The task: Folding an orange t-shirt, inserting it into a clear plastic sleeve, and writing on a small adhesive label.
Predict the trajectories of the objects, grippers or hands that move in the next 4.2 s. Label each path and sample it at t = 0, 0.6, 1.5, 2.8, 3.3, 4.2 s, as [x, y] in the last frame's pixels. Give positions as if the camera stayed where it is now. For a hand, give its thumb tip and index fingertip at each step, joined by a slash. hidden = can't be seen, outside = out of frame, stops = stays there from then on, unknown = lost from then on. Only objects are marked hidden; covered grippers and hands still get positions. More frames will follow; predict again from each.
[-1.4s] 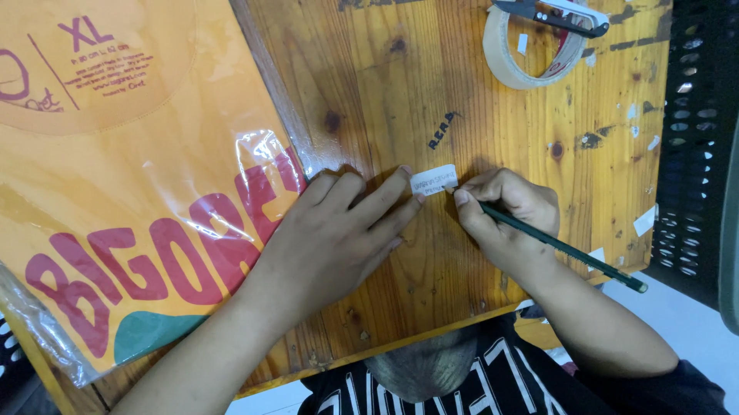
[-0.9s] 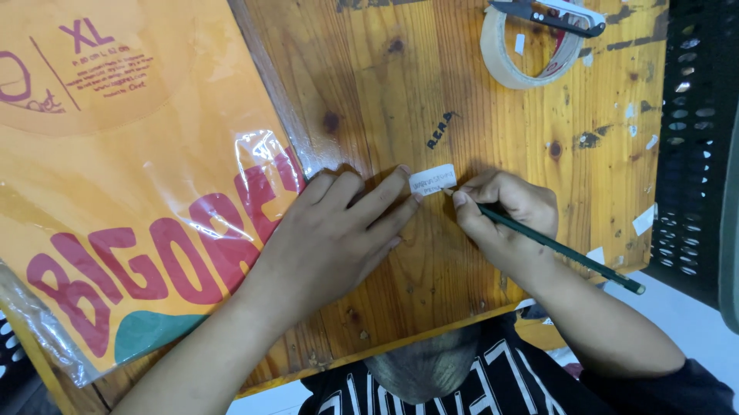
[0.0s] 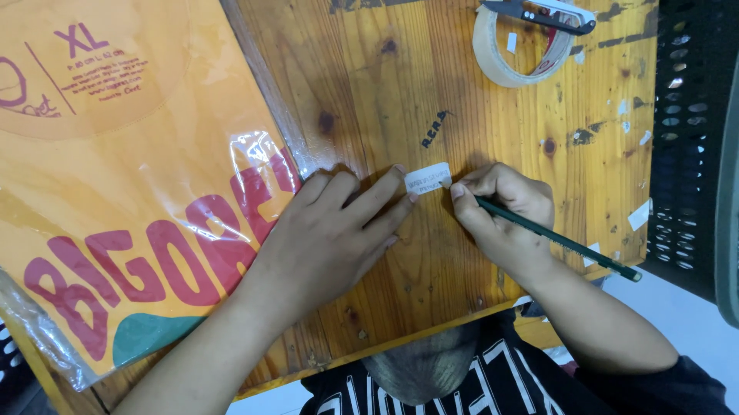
dark green pencil: [546, 234] [547, 237] [549, 235] [499, 243] [480, 263] [489, 271]
small white adhesive label: [428, 178] [428, 178] [428, 178] [428, 187] [437, 211] [443, 216]
left hand: [395, 230]/[408, 195] [396, 228]/[407, 196] [398, 232]/[409, 196] [398, 240]/[397, 186] [402, 243]/[405, 185] [424, 205]/[419, 200]
right hand: [454, 185]/[475, 205] [457, 187]/[479, 208] [459, 186]/[479, 207] [451, 178]/[466, 159] [463, 195]/[472, 204] [486, 220]/[496, 236]

